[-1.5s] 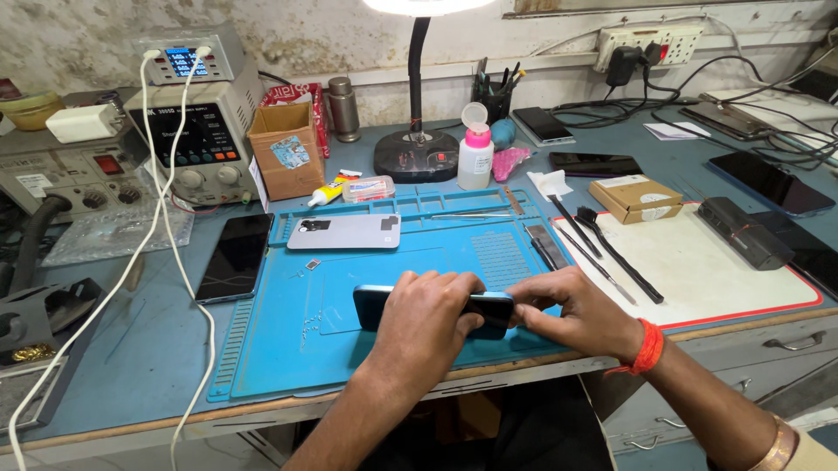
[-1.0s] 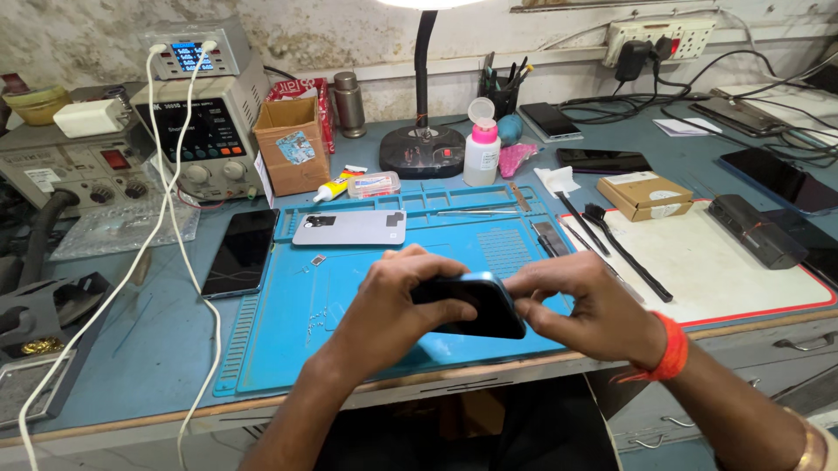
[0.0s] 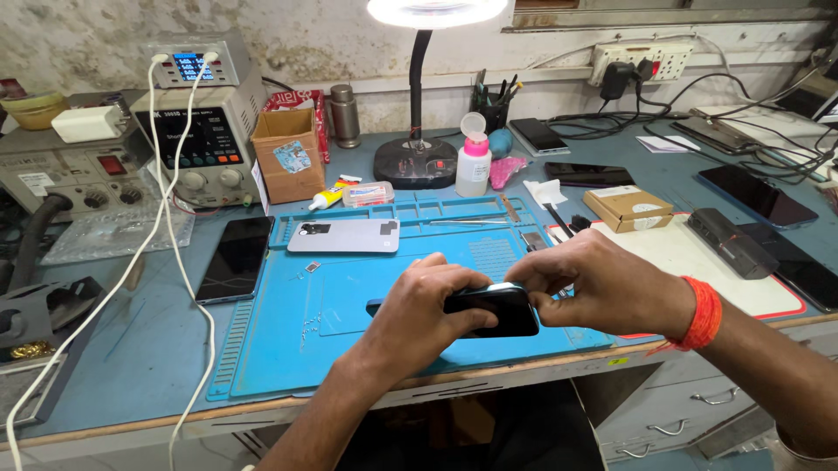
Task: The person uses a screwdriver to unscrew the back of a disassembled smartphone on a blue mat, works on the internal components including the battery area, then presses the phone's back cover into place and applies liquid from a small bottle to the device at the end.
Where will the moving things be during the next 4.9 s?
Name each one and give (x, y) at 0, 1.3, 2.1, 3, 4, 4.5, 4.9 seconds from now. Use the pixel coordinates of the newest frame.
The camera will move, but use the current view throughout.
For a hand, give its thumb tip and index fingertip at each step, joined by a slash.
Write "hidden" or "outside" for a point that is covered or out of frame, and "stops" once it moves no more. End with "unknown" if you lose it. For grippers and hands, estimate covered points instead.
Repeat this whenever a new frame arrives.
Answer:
blue-framed smartphone without back cover: (458, 311) (444, 330) (442, 340) (438, 295) (445, 278) stops
left hand: (493, 327)/(489, 292) (476, 344)/(484, 310) (469, 379)/(475, 286) (414, 299)/(407, 280) (427, 279)/(419, 257) stops
right hand: (543, 311)/(505, 285) (537, 331)/(518, 311) (514, 364)/(509, 325) (500, 308)/(485, 290) (505, 274)/(478, 266) (503, 276)/(474, 267) (520, 272)/(500, 271)

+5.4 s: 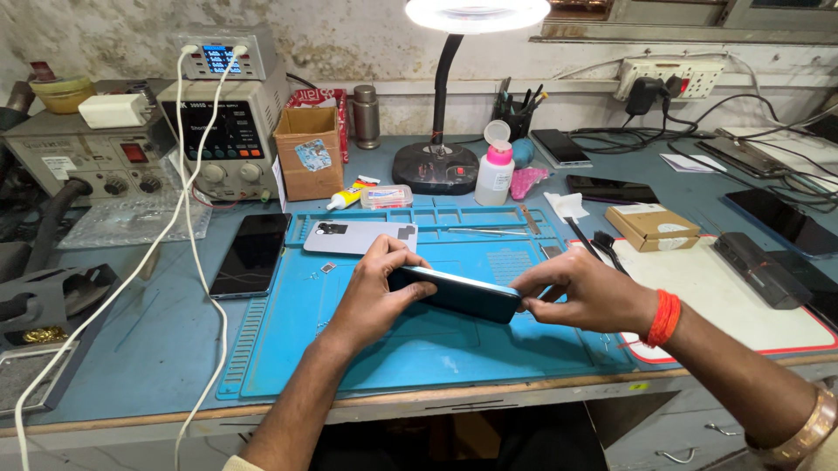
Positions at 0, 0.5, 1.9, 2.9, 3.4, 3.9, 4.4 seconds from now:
blue-framed smartphone without back cover: (454, 293) (440, 280) (446, 282) (452, 284) (444, 285) (439, 281) (450, 300)
thin black cleaning brush: (595, 252) (595, 252) (595, 252) (595, 252) (595, 252) (594, 254) (604, 224)
left hand: (433, 292)/(425, 270) (483, 334)/(485, 250) (501, 271)/(433, 211) (453, 272)/(446, 242) (467, 295)/(467, 272) (461, 287)/(460, 262) (461, 308)/(465, 290)
right hand: (530, 303)/(512, 293) (507, 275)/(496, 270) (507, 292)/(477, 259) (508, 303)/(500, 297) (520, 299)/(517, 290) (594, 262)/(607, 261) (617, 246)/(633, 254)

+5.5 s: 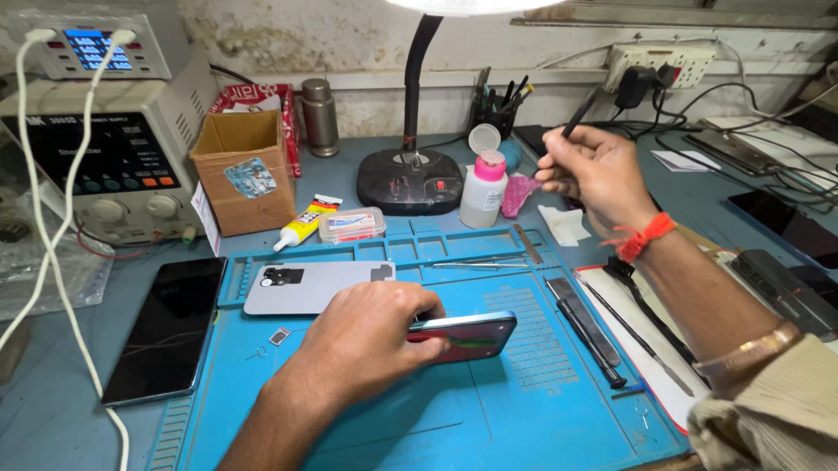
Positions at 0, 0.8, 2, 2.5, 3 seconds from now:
thin black cleaning brush: (568, 131) (568, 129) (550, 135) (550, 135) (548, 128)
right hand: (553, 139)/(546, 142) (546, 136)/(558, 133) (527, 136)/(530, 145) (523, 143)/(532, 147) (522, 134)/(528, 138)

